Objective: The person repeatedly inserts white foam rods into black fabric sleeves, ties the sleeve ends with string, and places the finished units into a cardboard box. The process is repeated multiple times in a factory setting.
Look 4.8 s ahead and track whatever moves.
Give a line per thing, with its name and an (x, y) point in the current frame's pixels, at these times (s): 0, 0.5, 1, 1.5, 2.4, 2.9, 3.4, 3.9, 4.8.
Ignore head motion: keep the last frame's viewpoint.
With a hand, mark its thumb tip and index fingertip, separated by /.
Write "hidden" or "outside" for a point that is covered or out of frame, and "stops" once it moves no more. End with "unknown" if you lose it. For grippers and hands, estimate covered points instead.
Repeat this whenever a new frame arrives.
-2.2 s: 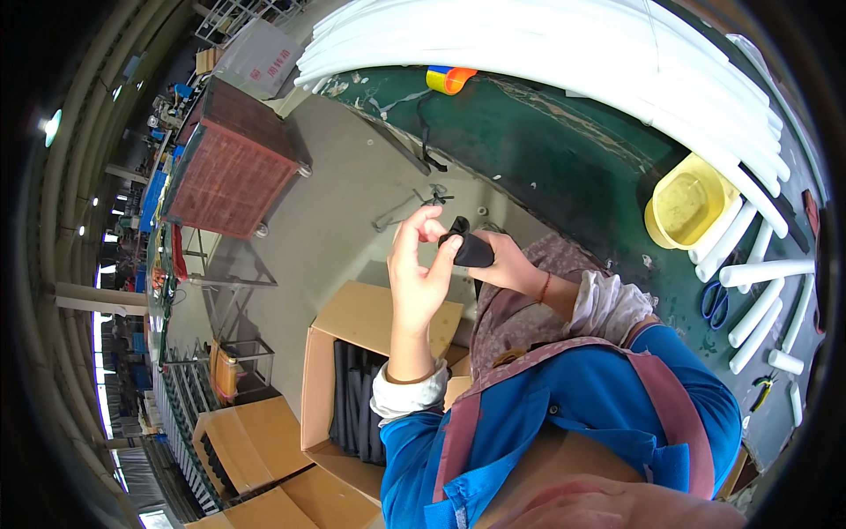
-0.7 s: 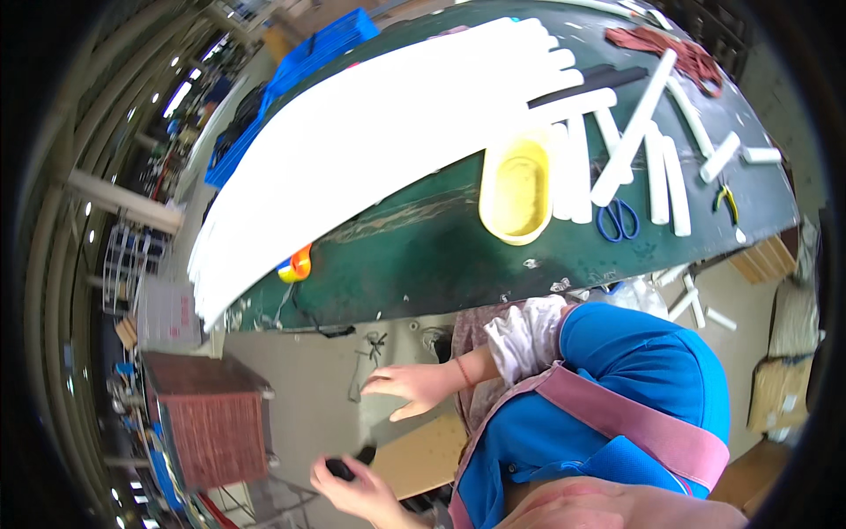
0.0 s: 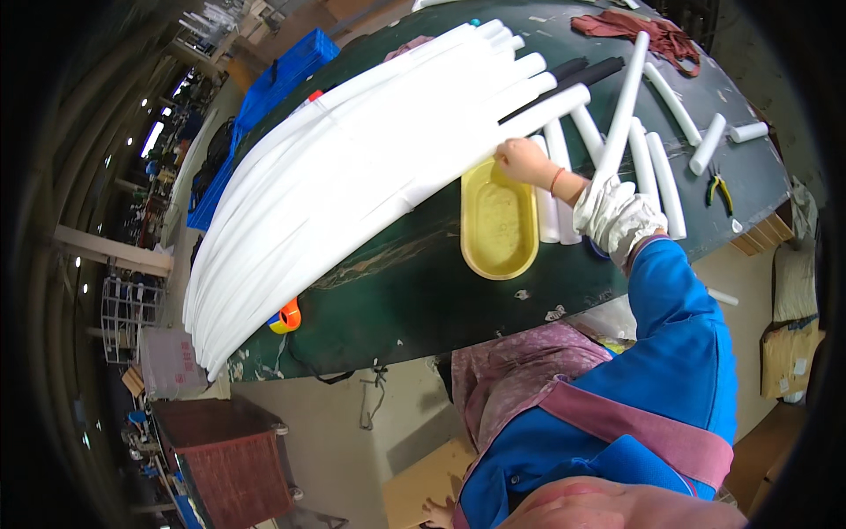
bundle of long white foam rods: (360, 165) (363, 161) (354, 164) (316, 208) stops
black fabric sleeve: (578, 81) (578, 81) (570, 66) (562, 114) (305, 440) (324, 504) (393, 522) (407, 504) (381, 521)
black fabric sleeve: (566, 69) (566, 69) (564, 59) (603, 120) (478, 99) (559, 157) stops
left hand: (441, 499)/(427, 499) (449, 455)/(438, 452) (465, 451)/(458, 450) (426, 396)/(419, 390) (332, 471)/(332, 470) outside outside (363, 464)/(352, 459) (337, 445)/(336, 441)
right hand: (505, 159)/(505, 159) (516, 125)/(498, 108) (514, 99)/(503, 88) (628, 76)/(604, 65) (471, 110)/(419, 86) (372, 413)/(311, 432) (469, 474)/(431, 457) (442, 445)/(437, 440) (357, 445)/(343, 444)

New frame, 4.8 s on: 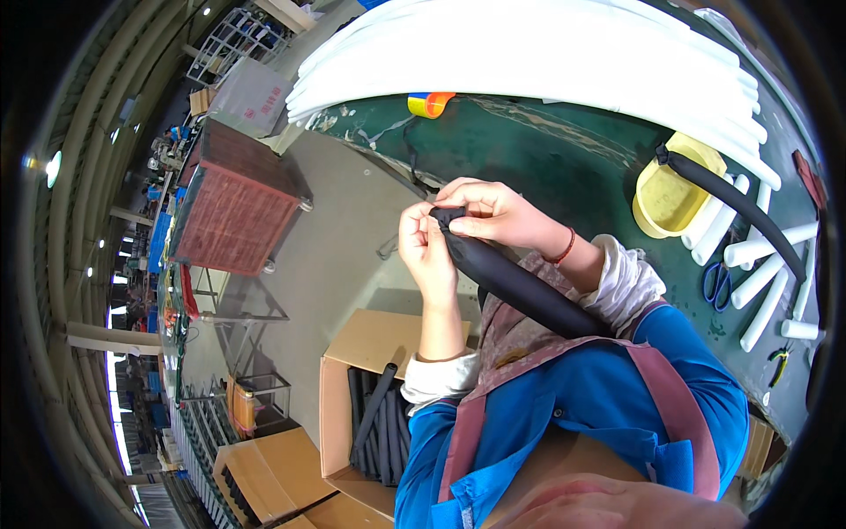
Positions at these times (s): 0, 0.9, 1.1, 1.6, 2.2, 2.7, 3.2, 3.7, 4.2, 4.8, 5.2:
black fabric sleeve: (522, 288) (536, 348) (518, 346) (561, 322) (549, 326) (560, 328) (557, 306) (554, 302) (553, 311) (553, 323) (523, 302)
white foam rod: hidden hidden hidden hidden hidden (504, 288) (489, 244) (494, 242) (485, 250) (457, 271) (430, 244)
left hand: (428, 215)/(429, 210) (491, 356)/(496, 336) (491, 369)/(500, 357) (501, 294)/(494, 295) (507, 310)/(502, 300) (504, 311)/(513, 308) (506, 270)/(490, 265) (519, 296)/(514, 287) (479, 250)/(483, 235) (349, 220)/(359, 226) (419, 218)/(439, 213)
right hand: (455, 227)/(441, 215) (518, 352)/(499, 331) (516, 351)/(516, 345) (531, 303)/(513, 296) (509, 302)/(510, 291) (522, 305)/(524, 292) (525, 289)/(520, 256) (533, 266)/(541, 259) (522, 271)/(526, 264) (521, 302)/(521, 297) (496, 271)/(486, 266)

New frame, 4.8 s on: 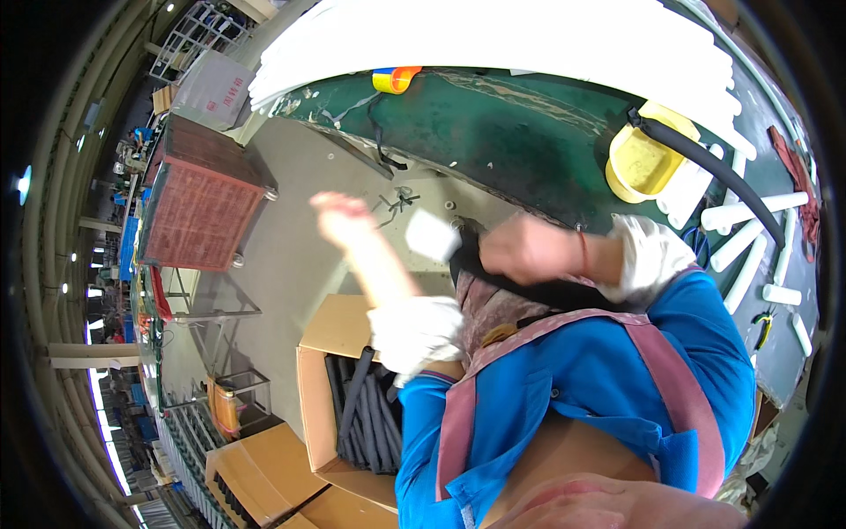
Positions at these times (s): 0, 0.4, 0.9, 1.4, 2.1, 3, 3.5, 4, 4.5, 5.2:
black fabric sleeve: (535, 288) (502, 268) (490, 268) (475, 255) (449, 278) (612, 176) (547, 166) (489, 168) (502, 166) (512, 204)
white foam rod: (432, 235) (404, 211) (354, 197) (311, 193) (272, 294) (491, 105) (536, 89) stops
left hand: (315, 198)/(325, 203) (388, 188)/(408, 183) (303, 170)/(308, 170) (271, 179)/(295, 173) (206, 309)/(217, 305) (423, 106)/(428, 112) (457, 211)/(467, 189) (473, 215)/(475, 217) (481, 209)/(476, 208) (497, 241)/(506, 234)
right hand: (500, 268)/(499, 263) (471, 238)/(461, 233) (483, 257)/(478, 247) (493, 237)/(478, 230) (577, 281)/(601, 275) (663, 171)/(651, 166) (601, 134)/(597, 143) (495, 201)/(501, 194) (510, 210)/(513, 199) (522, 177)/(526, 170)

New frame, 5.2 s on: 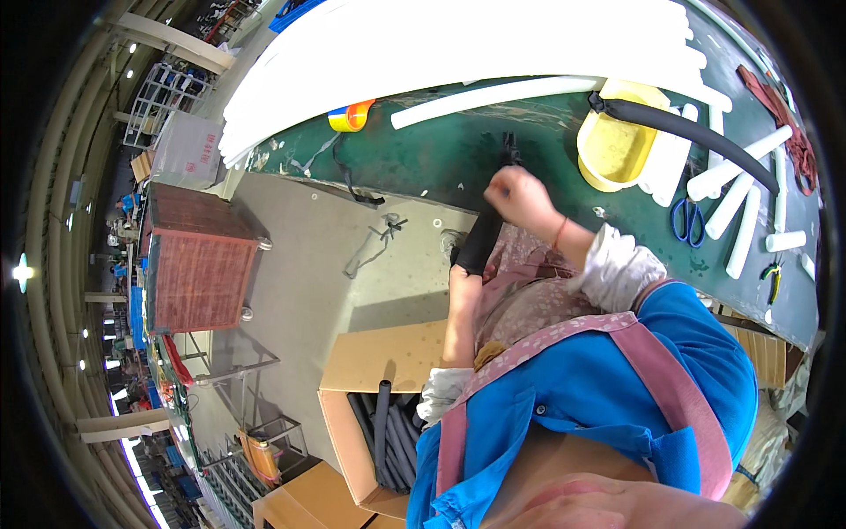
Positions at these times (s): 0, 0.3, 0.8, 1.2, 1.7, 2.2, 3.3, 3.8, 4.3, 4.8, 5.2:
black fabric sleeve: (489, 222) (498, 216) (516, 223) (511, 223) (493, 206) (465, 194) (500, 219) (521, 296) (552, 275) (475, 293) (440, 323)
left hand: (482, 262)/(490, 253) (482, 256)/(489, 255) (503, 265)/(509, 260) (500, 280)/(503, 274) (477, 291)/(476, 276) (463, 256)/(462, 252) (489, 285)/(495, 282) (500, 312)/(502, 301) (510, 323)/(516, 302) (374, 335)/(377, 334) (456, 329)/(449, 328)
right hand: (493, 193)/(496, 185) (510, 169)/(515, 159) (513, 181)/(520, 179) (516, 152)/(524, 153) (513, 110)/(521, 112) (484, 164)/(502, 160) (480, 284)/(488, 281) (511, 270)/(512, 268) (602, 249)/(598, 243) (596, 240)/(600, 240) (441, 309)/(452, 311)

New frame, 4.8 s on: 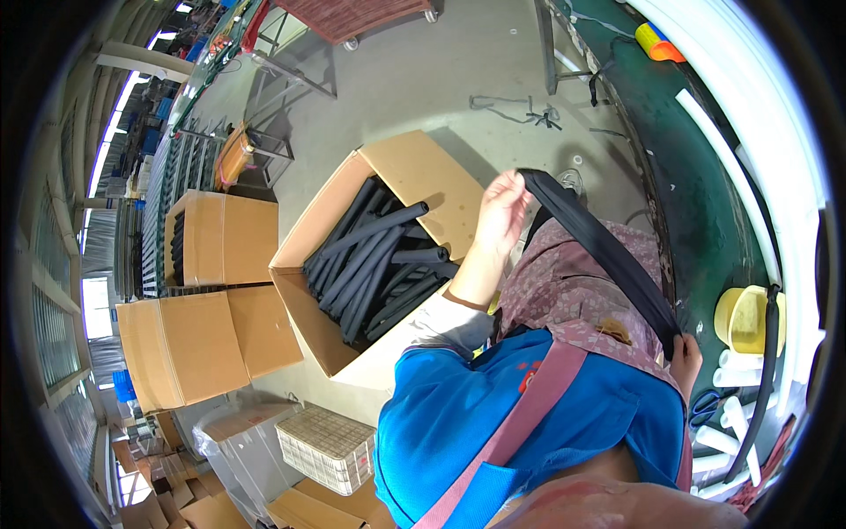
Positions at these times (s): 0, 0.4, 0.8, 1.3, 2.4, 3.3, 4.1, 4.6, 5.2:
black fabric sleeve: (611, 254) (602, 248) (598, 204) (619, 239) (561, 262) (589, 203) (597, 206) (612, 234) (599, 239)
left hand: (520, 176)/(523, 178) (607, 268)/(612, 262) (574, 224)/(572, 218) (554, 256)/(567, 253) (538, 282)/(544, 271) (578, 237)/(579, 227) (581, 223)/(584, 220) (564, 248)/(571, 243) (537, 287)/(553, 282)
right hand: (680, 337)/(680, 340) (615, 240)/(615, 252) (588, 225)/(599, 240) (568, 249)/(575, 256) (588, 241)/(597, 238) (590, 220)/(595, 227) (595, 218)/(603, 227) (567, 241)/(574, 248) (544, 266)/(550, 268)

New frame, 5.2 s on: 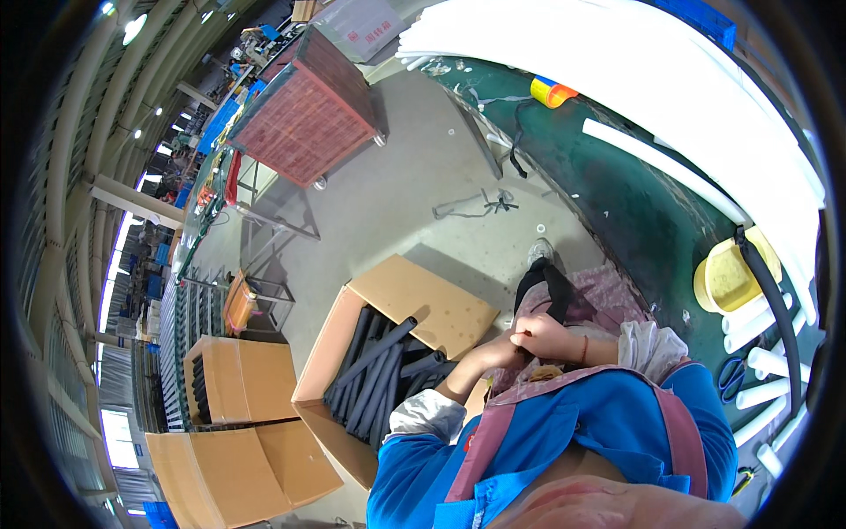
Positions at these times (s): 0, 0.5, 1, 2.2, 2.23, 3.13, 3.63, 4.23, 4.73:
black fabric sleeve: (555, 294) (536, 310) (505, 276) (629, 202) (632, 197) (657, 205) stops
black fabric sleeve: (783, 317) (783, 317) (783, 317) (793, 309) (791, 309) (684, 292) (609, 314) (606, 323) (600, 341)
left hand: (521, 357)/(534, 347) (509, 357)/(520, 341) (460, 275)/(458, 262) (576, 111)/(573, 109) (584, 106)/(580, 102) (596, 213)/(591, 177) (545, 229)/(546, 216) (547, 234)/(555, 236) (542, 293)/(557, 273)
right hand: (514, 336)/(521, 336) (530, 327)/(533, 328) (531, 282)/(536, 267) (770, 306)/(770, 309) (771, 301)/(772, 303) (648, 281)/(652, 250) (582, 256)/(563, 243) (577, 242)/(573, 255) (564, 290)/(563, 278)

